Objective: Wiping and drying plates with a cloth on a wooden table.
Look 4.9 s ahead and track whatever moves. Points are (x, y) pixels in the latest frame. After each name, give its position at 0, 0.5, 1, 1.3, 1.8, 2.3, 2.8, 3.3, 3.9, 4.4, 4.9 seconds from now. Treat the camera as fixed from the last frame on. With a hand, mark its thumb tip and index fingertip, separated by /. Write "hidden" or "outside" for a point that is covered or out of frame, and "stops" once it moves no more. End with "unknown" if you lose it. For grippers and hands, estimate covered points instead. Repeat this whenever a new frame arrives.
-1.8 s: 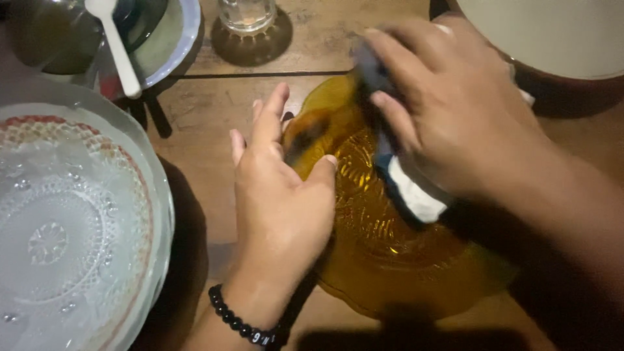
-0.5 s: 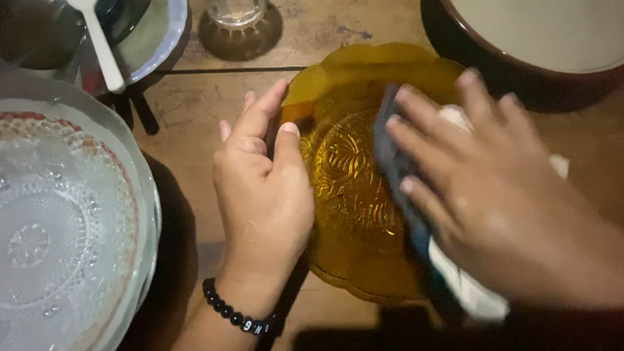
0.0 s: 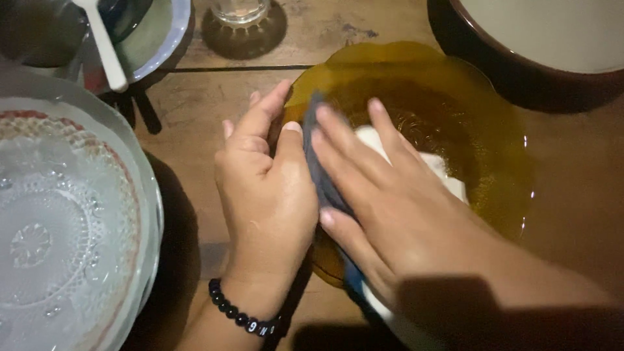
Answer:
amber glass plate with scalloped rim: (402, 169) (400, 168) (395, 164) (398, 157) (395, 154) (398, 150) (400, 148) (398, 150) stops
gray, blue and white cloth: (375, 200) (415, 112) (448, 170) (398, 120) (413, 190) (329, 141) (332, 125) (343, 120) (370, 202) (362, 121) (461, 130)
left hand: (292, 123)/(292, 85) (290, 124)/(289, 84) (291, 124)/(290, 82) (295, 113)/(285, 65) (290, 105)/(288, 64) (261, 87)/(299, 74) (238, 80)/(299, 71) (237, 82)/(299, 71) (249, 81)/(299, 74) (252, 83)/(298, 72) (263, 80)/(302, 68)
right hand: (327, 210)/(325, 129) (358, 120)/(356, 37) (415, 185)/(391, 115) (351, 129)/(350, 50) (391, 214)/(366, 144) (305, 160)/(288, 76) (317, 143)/(301, 65) (328, 141)/(316, 62) (360, 234)/(326, 165) (328, 141)/(324, 53) (417, 164)/(403, 86)

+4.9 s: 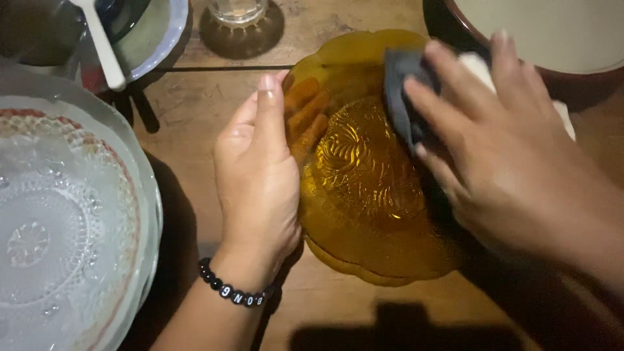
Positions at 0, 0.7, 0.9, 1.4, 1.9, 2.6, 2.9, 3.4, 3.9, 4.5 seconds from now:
gray, blue and white cloth: (458, 132) (447, 159) (420, 97) (431, 187) (382, 171) (366, 139) (451, 163) (369, 143) (452, 72) (440, 192)
left hand: (265, 81)/(303, 69) (264, 82)/(304, 73) (267, 85)/(302, 73) (319, 118)/(295, 68) (320, 124)/(298, 70) stops
right hand: (415, 165)/(402, 87) (413, 194)/(385, 124) (373, 130)/(361, 50) (409, 223)/(368, 159) (350, 198)/(340, 127) (340, 161)/(328, 85) (428, 205)/(394, 137) (345, 169)/(330, 92) (433, 120)/(402, 33) (409, 222)/(391, 143)

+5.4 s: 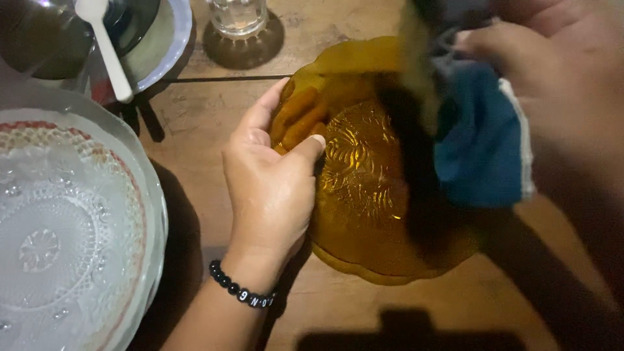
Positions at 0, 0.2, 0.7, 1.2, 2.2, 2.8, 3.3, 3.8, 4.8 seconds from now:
gray, blue and white cloth: (473, 102) (447, 118) (411, 82) (437, 191) (484, 155) (390, 80) (374, 91) (354, 100) (474, 163)
right hand: (458, 55)/(436, 22) (449, 129)/(421, 69) (397, 134)/(366, 53) (418, 225)/(400, 168) (462, 191)/(468, 127) (359, 87)/(344, 16) (338, 72)/(323, 31) (316, 97)/(296, 54) (460, 128)/(491, 73)

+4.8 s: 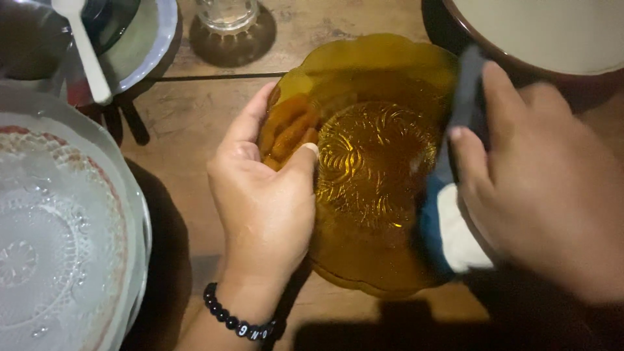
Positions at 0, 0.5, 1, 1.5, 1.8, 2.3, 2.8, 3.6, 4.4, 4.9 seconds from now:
amber glass plate with scalloped rim: (385, 164) (375, 172) (375, 178) (375, 170) (385, 189) (378, 184) (374, 185) (373, 183) (382, 170) (388, 171)
gray, blue and white cloth: (473, 166) (383, 106) (364, 110) (432, 130) (384, 112) (425, 133) (417, 125) (414, 133) (398, 110) (423, 187)
left hand: (309, 140)/(282, 80) (301, 148)/(270, 89) (296, 157)/(266, 97) (295, 151)/(266, 99) (304, 144)/(294, 93) (309, 152)/(285, 92) (304, 154)/(280, 86) (303, 155)/(275, 95) (304, 149)/(272, 89) (305, 148)/(274, 79)
right hand: (459, 130)/(492, 72) (368, 86)/(362, 19) (328, 89)/(326, 45) (417, 105)/(438, 29) (365, 111)/(316, 40) (397, 124)/(406, 42) (402, 120)/(424, 38) (398, 82)/(417, 55) (361, 72)/(382, 55) (365, 211)/(403, 129)

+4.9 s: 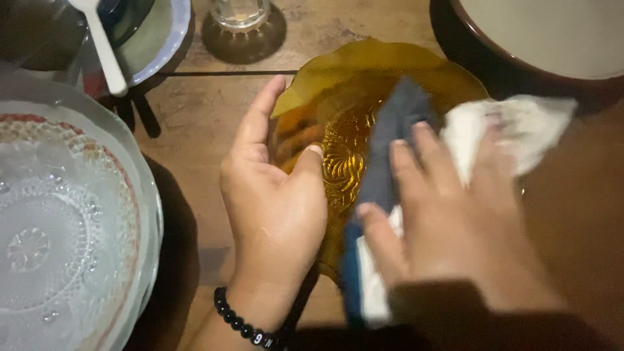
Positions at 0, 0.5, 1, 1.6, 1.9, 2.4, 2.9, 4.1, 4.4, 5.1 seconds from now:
gray, blue and white cloth: (429, 185) (448, 172) (371, 103) (449, 181) (353, 188) (421, 153) (440, 233) (372, 200) (448, 155) (434, 212)
right hand: (371, 208)/(410, 128) (427, 244)/(418, 167) (372, 114)/(334, 30) (432, 198)/(462, 133) (344, 209)/(322, 123) (389, 171)/(412, 92) (413, 250)/(375, 193) (355, 225)/(359, 170) (447, 177)/(436, 126) (422, 245)/(419, 183)

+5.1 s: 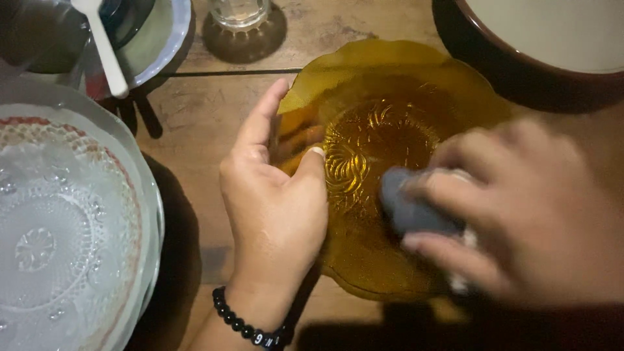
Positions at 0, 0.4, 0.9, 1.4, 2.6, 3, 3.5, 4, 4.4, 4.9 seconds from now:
amber glass plate with scalloped rim: (398, 166) (396, 165) (397, 164) (392, 158) (391, 163) (390, 163) (389, 164) (384, 166) (387, 165) (381, 166)
gray, blue and white cloth: (434, 210) (355, 87) (463, 160) (388, 86) (439, 95) (380, 234) (404, 114) (441, 202) (359, 158) (422, 111)
right hand: (422, 243)/(419, 180) (341, 117)/(317, 45) (452, 189)/(453, 121) (381, 102)/(374, 47) (435, 112)/(428, 60) (363, 274)/(356, 209) (374, 157)/(377, 100) (431, 235)/(408, 192) (326, 199)/(334, 145) (427, 118)/(400, 82)

